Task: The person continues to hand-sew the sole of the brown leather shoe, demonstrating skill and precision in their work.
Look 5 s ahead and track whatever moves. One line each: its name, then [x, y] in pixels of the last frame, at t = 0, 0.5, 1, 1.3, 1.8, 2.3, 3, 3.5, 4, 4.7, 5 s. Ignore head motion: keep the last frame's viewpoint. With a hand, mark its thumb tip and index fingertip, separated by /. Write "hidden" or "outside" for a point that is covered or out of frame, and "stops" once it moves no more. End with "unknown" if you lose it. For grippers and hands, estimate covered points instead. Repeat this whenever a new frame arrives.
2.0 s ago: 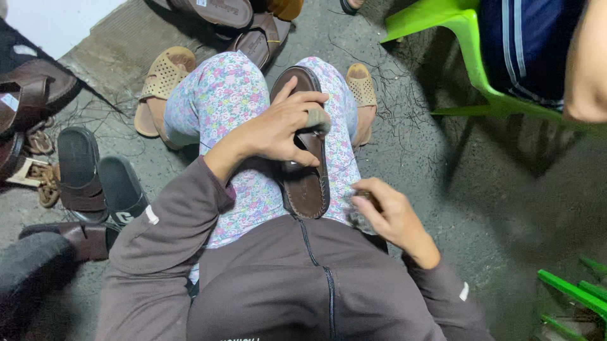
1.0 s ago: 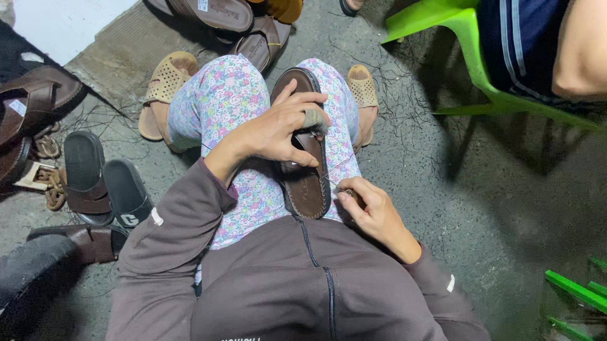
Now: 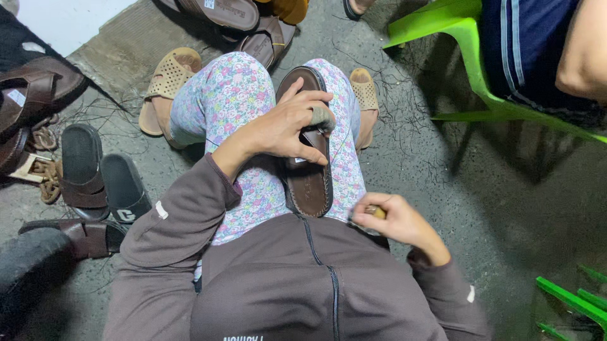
brown leather thong sandal: [305, 143] [302, 146] [300, 144] [300, 143] [296, 144] [295, 145] [300, 150] [300, 171] [295, 173] [311, 154] [313, 151]
wooden-handled sewing awl: [373, 211] [359, 187] [361, 181] [352, 187] [364, 177] [365, 180] [352, 191] [386, 187] [445, 155] [347, 181] [348, 180]
dark sewing thread: [339, 154] [339, 154] [337, 155] [336, 156] [338, 168] hidden hidden [340, 177] [347, 176] [319, 186] [320, 188]
left hand: [326, 167]/[323, 136] [326, 167]/[323, 136] [327, 167]/[322, 136] [327, 167]/[323, 135] [342, 161]/[320, 131] [342, 161]/[318, 132] [317, 161]/[312, 137] [287, 174]/[282, 173] [284, 176]/[277, 180] [297, 207]/[279, 214] [254, 180]/[265, 203]
right hand: [356, 214]/[355, 210] [338, 183]/[340, 171] [335, 175]/[338, 167] [335, 179]/[333, 177] [343, 180]/[339, 177] [352, 181]/[345, 178] [351, 179]/[346, 177] [358, 181]/[355, 168] [425, 151]/[426, 149] [325, 182]/[329, 182] [326, 185]/[330, 185]

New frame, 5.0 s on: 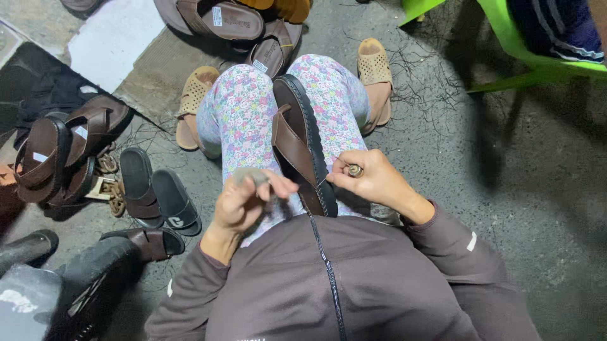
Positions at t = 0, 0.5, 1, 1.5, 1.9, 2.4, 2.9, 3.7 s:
wooden-handled sewing awl: [353, 170] [355, 166] [383, 160] [377, 171] [363, 186] [343, 186] [338, 183] [331, 179]
dark sewing thread: [322, 180] [322, 177] [346, 167] hidden hidden hidden hidden [304, 187]
left hand: [253, 179]/[268, 200] [290, 95]/[288, 131] [284, 159]/[280, 125] [355, 160]/[338, 128] [319, 172]/[323, 146] [305, 167]/[288, 161] [316, 160]/[300, 149] [294, 194]/[291, 195]
right hand: [331, 177]/[335, 176] [331, 182]/[329, 179] [362, 157]/[359, 140] [373, 170]/[367, 148] [358, 188]/[348, 165] [342, 189]/[326, 176] [354, 185]/[332, 174] [342, 180]/[326, 176]

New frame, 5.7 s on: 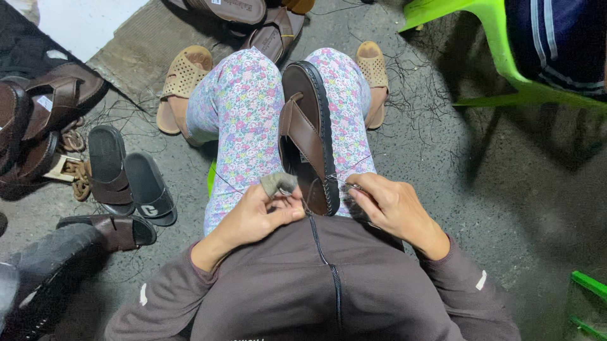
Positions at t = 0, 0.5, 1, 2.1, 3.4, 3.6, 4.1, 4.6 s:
wooden-handled sewing awl: [354, 187] [353, 187] [353, 187] hidden [336, 174] [337, 176] [348, 178] [339, 181]
dark sewing thread: [322, 180] [379, 190] [323, 182] hidden [235, 186] [234, 187] [243, 193] [223, 194]
left hand: [303, 214]/[301, 195] [270, 193]/[271, 202] [242, 108]/[261, 133] [219, 75]/[192, 84] [311, 204]/[296, 215] [312, 205]/[296, 213] [309, 203]/[304, 211] [301, 189]/[305, 191]
right hand: [353, 193]/[345, 185] [556, 262]/[550, 301] [338, 190]/[338, 184] [357, 179]/[341, 160] [347, 177]/[328, 171] [348, 178]/[330, 172] [351, 178]/[338, 172] [344, 180]/[330, 176]

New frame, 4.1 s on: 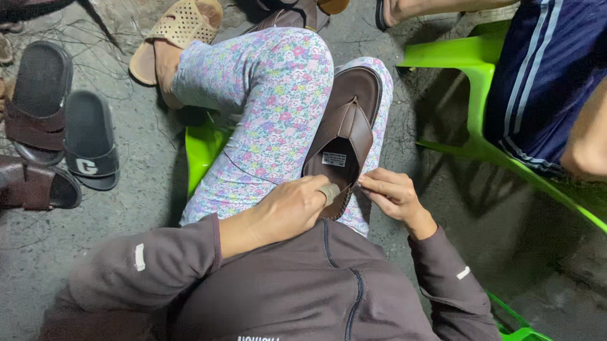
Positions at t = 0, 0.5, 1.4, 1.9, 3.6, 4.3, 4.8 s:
wooden-handled sewing awl: [363, 187] [362, 188] [381, 201] [391, 208] hidden [382, 176] [380, 176]
dark sewing thread: [254, 176] [251, 173] [364, 186] [372, 183] [433, 199] [367, 187] [351, 185]
left hand: [326, 203]/[315, 209] [340, 189]/[343, 192] [336, 182]/[335, 169] [325, 212]/[320, 193] [289, 152]/[296, 166] [413, 28]/[389, 63] [391, 114]/[406, 91]
right hand: [364, 188]/[355, 179] [367, 189]/[355, 181] [418, 218]/[395, 189] [386, 212]/[376, 198] unknown

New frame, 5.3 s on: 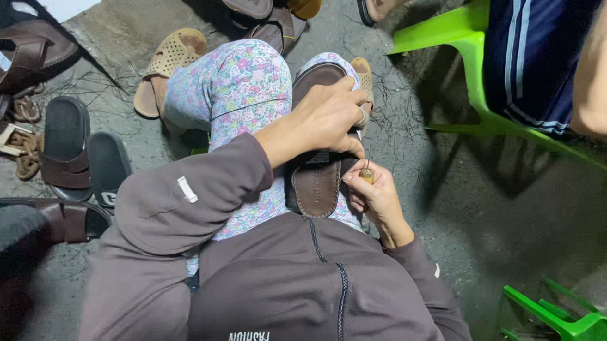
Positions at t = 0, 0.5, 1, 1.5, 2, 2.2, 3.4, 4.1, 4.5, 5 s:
brown leather thong sandal: [318, 142] [319, 142] [315, 143] [314, 141] [314, 141] [313, 141] [318, 140] [321, 140] [321, 140] [309, 155]
wooden-handled sewing awl: [366, 174] [370, 181] [392, 187] [355, 193] [358, 193] [358, 195] [375, 180] [362, 176] [361, 171] [360, 195]
dark sewing thread: [358, 165] [353, 169] [347, 177] [340, 186] [348, 169] [347, 167] hidden hidden hidden hidden
left hand: [362, 158]/[346, 126] [361, 163]/[343, 127] [342, 161]/[321, 132] [332, 157]/[309, 136] [333, 157]/[309, 135] [333, 156]/[308, 134] [371, 144]/[344, 122] [369, 141]/[342, 122] [361, 144]/[338, 122] [320, 162]/[330, 153]
right hand: [345, 174]/[348, 174] [345, 184]/[347, 179] [370, 188]/[372, 171] [347, 193]/[344, 188] [347, 191]/[344, 187] [346, 192]/[342, 189] [372, 174]/[369, 183] [379, 135]/[375, 150] [378, 129]/[370, 139] [334, 198]/[347, 173]

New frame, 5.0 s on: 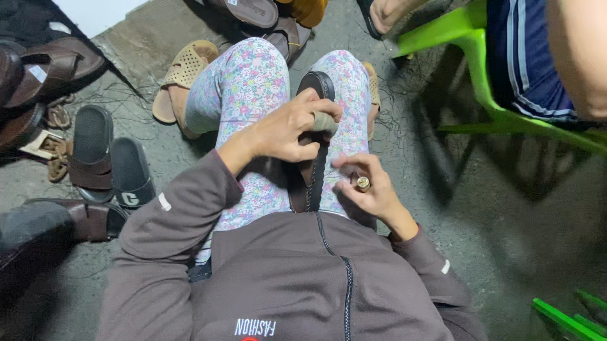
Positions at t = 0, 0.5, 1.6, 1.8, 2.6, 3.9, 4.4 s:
brown leather thong sandal: [310, 144] [311, 140] [311, 140] [311, 140] [314, 141] [320, 133] [320, 134]
wooden-handled sewing awl: [361, 182] [424, 153] [352, 172] [352, 175] [355, 171] [338, 182] [339, 183]
dark sewing thread: hidden [319, 178] [325, 171] [327, 173] [334, 174] [364, 160] [365, 160]
left hand: [319, 146]/[328, 137] [310, 154]/[311, 124] [296, 204]/[276, 204] [275, 210]/[271, 210] [384, 100]/[379, 101] [313, 201]/[318, 176] [315, 204]/[322, 178]
right hand: [335, 185]/[347, 160] [413, 148]/[419, 146] [334, 170]/[334, 165] [336, 172]/[335, 168] [331, 179]/[328, 172] [343, 187]/[328, 171] [347, 188]/[329, 172]

